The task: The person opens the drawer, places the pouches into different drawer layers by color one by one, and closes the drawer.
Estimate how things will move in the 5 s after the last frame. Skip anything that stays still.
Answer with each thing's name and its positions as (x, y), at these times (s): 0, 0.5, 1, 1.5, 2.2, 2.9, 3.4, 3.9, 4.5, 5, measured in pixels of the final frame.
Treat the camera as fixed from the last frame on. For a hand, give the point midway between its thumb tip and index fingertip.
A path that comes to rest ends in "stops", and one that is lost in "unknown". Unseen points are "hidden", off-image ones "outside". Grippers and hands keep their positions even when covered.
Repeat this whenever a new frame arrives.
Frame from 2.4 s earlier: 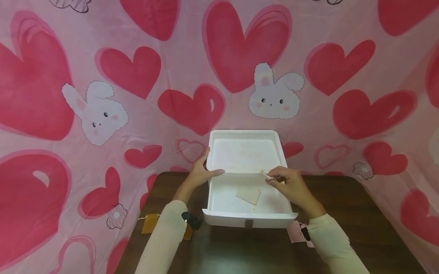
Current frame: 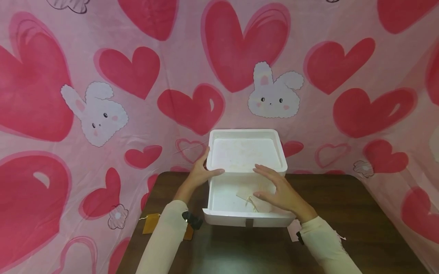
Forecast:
right hand: (255, 183) (261, 189) (267, 202) (268, 217) (258, 234) (251, 234) (251, 231) (249, 234) (244, 230) (245, 228)

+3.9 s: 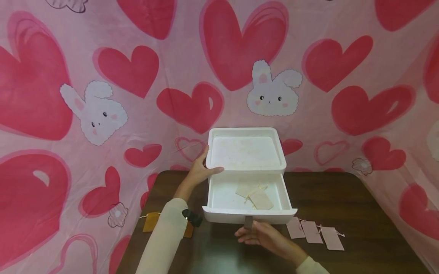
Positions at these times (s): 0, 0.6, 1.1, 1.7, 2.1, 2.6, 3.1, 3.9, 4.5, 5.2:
white top drawer with brown tab: (248, 201) (248, 200) (249, 198) (247, 190) (247, 185) (246, 181) stops
white second drawer with brown tab: hidden hidden hidden hidden (231, 188) (231, 188) (231, 188) (231, 188) (231, 188) (243, 182)
right hand: (249, 231) (243, 227) (244, 225) (241, 210) (241, 201) (240, 189) (240, 184) (239, 197) stops

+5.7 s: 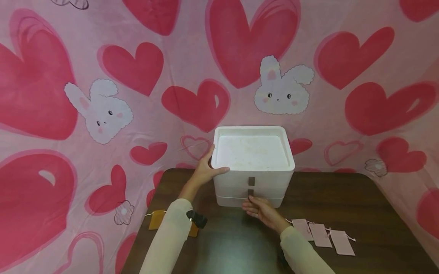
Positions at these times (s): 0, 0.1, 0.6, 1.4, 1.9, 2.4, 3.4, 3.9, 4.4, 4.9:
white second drawer with brown tab: (250, 193) (251, 193) (252, 194) (254, 199) (253, 203) (253, 208) (254, 212) stops
right hand: (246, 201) (246, 201) (247, 204) (250, 216) (250, 224) (250, 234) (252, 243) (254, 244) (258, 245) (277, 231)

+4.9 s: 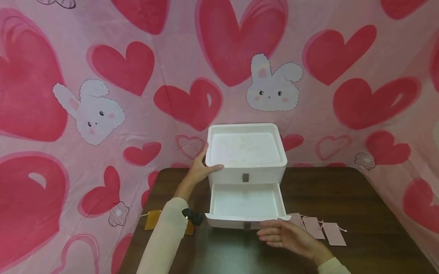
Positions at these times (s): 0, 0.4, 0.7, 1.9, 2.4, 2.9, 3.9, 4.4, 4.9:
right hand: (270, 226) (284, 215) (291, 212) (294, 224) (291, 228) (293, 229) (292, 225) (293, 224) (295, 215)

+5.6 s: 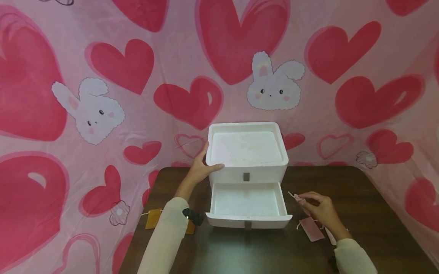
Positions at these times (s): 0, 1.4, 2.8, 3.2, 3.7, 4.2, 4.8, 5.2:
pink drawstring pouch: (302, 202) (274, 196) (268, 206) stops
right hand: (302, 202) (269, 197) (284, 198) (296, 201) (305, 205) (314, 218) (312, 223) (311, 226)

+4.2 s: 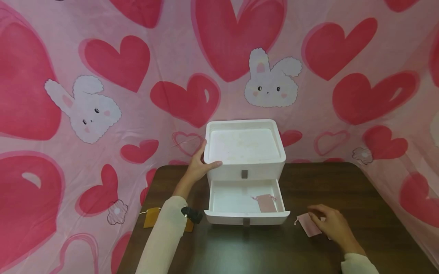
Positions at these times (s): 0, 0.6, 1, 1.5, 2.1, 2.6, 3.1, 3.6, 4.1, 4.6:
pink drawstring pouch: (309, 225) (307, 224) (308, 224) (307, 225) (307, 227) (309, 221) (308, 208) (307, 198) (302, 193) (291, 189)
right hand: (311, 214) (309, 219) (308, 222) (307, 226) (307, 228) (309, 221) (310, 208) (310, 198) (305, 193) (293, 187)

